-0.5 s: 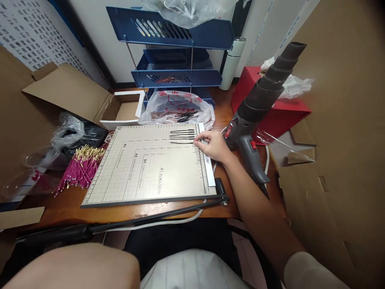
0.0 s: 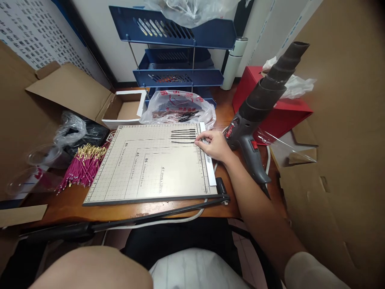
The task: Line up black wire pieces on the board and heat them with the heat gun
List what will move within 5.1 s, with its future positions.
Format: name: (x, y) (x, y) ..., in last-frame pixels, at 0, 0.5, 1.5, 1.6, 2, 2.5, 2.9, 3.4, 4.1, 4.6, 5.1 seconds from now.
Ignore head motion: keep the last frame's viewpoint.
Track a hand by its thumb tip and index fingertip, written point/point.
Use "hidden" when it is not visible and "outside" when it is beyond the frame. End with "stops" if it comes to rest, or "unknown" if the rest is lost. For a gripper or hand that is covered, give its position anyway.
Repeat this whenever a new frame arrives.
black wire piece: (183, 142) (183, 142) (191, 139) (192, 139) (191, 139) (191, 139) (191, 138) (191, 139) (184, 148) (192, 146) (191, 142)
right hand: (196, 142)/(194, 143) (196, 142)/(194, 143) (199, 137)/(198, 134) (196, 140)/(195, 131) (194, 138)/(193, 140) (196, 136)/(195, 138) (196, 135)/(196, 138) (194, 138)/(194, 141) (196, 136)/(193, 133) (197, 135)/(201, 119) (194, 140)/(200, 120)

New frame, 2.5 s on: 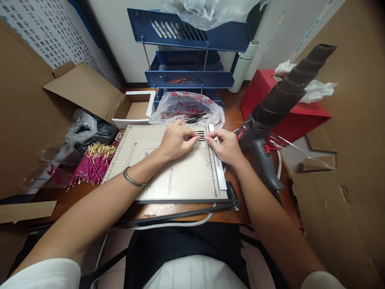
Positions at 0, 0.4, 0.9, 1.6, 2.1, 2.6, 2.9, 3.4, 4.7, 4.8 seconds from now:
black wire piece: (201, 140) (200, 140) (200, 141) (193, 149) (201, 148) (201, 144) (202, 144) (203, 143) (202, 140) (202, 140)
left hand: (198, 136)/(197, 140) (197, 134)/(195, 138) (197, 139)/(195, 143) (193, 136)/(190, 141) (198, 146)/(197, 149) (197, 142)/(195, 145) (198, 142)/(196, 144) (198, 142)/(195, 144) (198, 137)/(196, 140) (198, 135)/(196, 138)
right hand: (206, 138)/(205, 140) (206, 137)/(206, 139) (204, 140)/(203, 142) (206, 138)/(203, 134) (206, 137)/(210, 121) stops

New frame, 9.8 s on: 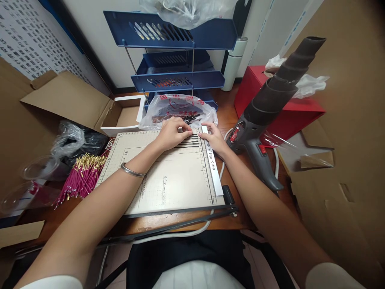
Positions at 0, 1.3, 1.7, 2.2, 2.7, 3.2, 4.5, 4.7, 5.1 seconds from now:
black wire piece: (187, 147) (187, 147) (187, 147) (187, 147) (187, 147) (194, 148) stops
left hand: (192, 132)/(191, 133) (192, 132)/(191, 134) (191, 132)/(189, 134) (192, 139)/(191, 141) (192, 140)/(191, 141) (193, 143)/(191, 144) stops
right hand: (198, 134)/(201, 124) (197, 134)/(200, 125) (200, 137)/(203, 123) (197, 140)/(202, 123) (197, 140)/(202, 123) (200, 145)/(203, 123) stops

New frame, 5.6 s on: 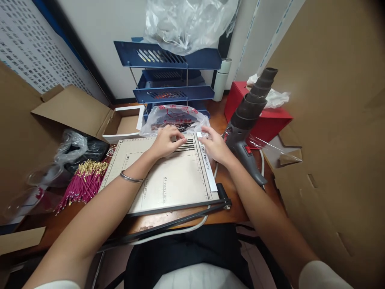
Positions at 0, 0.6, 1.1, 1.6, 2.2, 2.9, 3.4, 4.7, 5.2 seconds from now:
left hand: (186, 139)/(183, 142) (186, 140)/(184, 138) (191, 140)/(185, 143) (190, 141)/(185, 144) (190, 141)/(186, 144) (190, 141)/(185, 144) (190, 142)/(185, 144) (192, 148)/(188, 150) (192, 148)/(188, 150)
right hand: (199, 138)/(198, 128) (194, 135)/(196, 126) (194, 142)/(194, 131) (193, 142)/(193, 131) (193, 142)/(193, 131) (193, 143)/(193, 131) (194, 142)/(192, 131) (193, 148)/(195, 129) (194, 148)/(195, 129)

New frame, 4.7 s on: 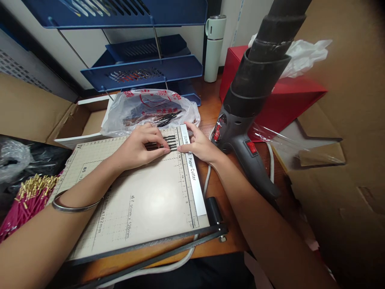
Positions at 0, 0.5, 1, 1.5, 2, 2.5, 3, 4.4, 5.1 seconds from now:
black wire piece: (172, 150) (172, 151) (173, 151) (173, 151) (161, 152) stops
left hand: (171, 150)/(168, 152) (172, 150)/(168, 152) (170, 149)/(168, 152) (170, 149)/(168, 152) (169, 137)/(166, 139) (170, 135)/(168, 137) stops
right hand: (175, 149)/(179, 120) (176, 149)/(178, 120) (176, 150)/(178, 121) (175, 149)/(178, 121) (177, 135)/(179, 123) stops

